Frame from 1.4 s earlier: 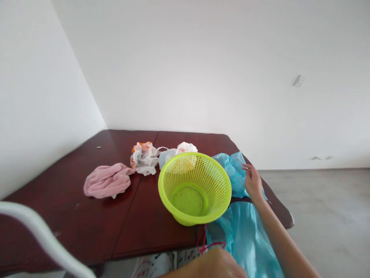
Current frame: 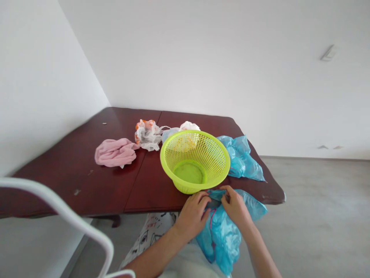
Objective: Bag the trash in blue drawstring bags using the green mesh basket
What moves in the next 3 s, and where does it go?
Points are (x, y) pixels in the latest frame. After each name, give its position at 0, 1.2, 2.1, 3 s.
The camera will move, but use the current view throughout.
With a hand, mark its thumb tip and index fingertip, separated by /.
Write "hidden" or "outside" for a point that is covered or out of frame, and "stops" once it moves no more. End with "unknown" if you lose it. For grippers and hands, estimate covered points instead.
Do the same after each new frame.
blue drawstring trash bag: (224, 230) (210, 244) (206, 256) (187, 233)
left hand: (208, 209)/(212, 203) (189, 208)/(188, 215) (215, 219)/(195, 209) (194, 180)/(185, 179)
right hand: (223, 197)/(220, 191) (245, 174)/(240, 171) (204, 210)/(206, 196) (212, 176)/(204, 174)

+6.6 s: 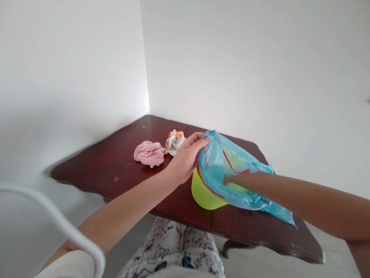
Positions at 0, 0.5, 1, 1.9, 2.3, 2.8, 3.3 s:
blue drawstring trash bag: (225, 171) (219, 174) (230, 183) (223, 173) (220, 174) (227, 175) (230, 176)
left hand: (216, 137)/(207, 142) (193, 150)/(189, 146) (228, 185)/(209, 189) (215, 152)/(213, 149) (216, 148)/(215, 148) (203, 181)/(204, 178) (212, 189)/(216, 164)

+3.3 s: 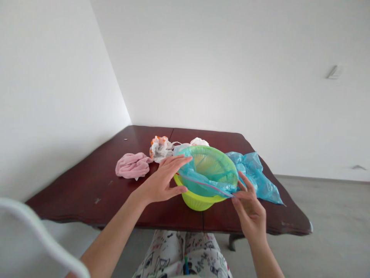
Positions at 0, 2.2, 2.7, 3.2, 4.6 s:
green mesh basket: (205, 181) (205, 181) (205, 181) (205, 181) (202, 172)

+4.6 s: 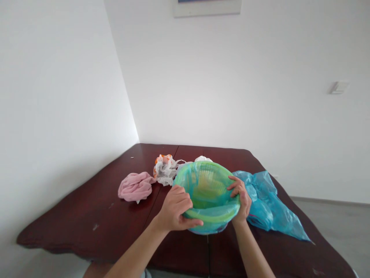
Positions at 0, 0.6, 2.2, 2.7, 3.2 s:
blue drawstring trash bag: (206, 196) (203, 197) hidden (193, 195) (196, 192)
green mesh basket: (206, 198) (206, 203) hidden (195, 205) (197, 201)
crumpled white and pale blue plastic trash: (202, 160) (202, 160) (202, 160) (191, 160) (212, 148)
left hand: (202, 226)/(187, 213) (195, 219)/(183, 212) unknown
right hand: (244, 191)/(233, 200) (242, 193)/(230, 201) (197, 162)/(203, 159) (197, 164)/(199, 165) (214, 152)/(216, 154)

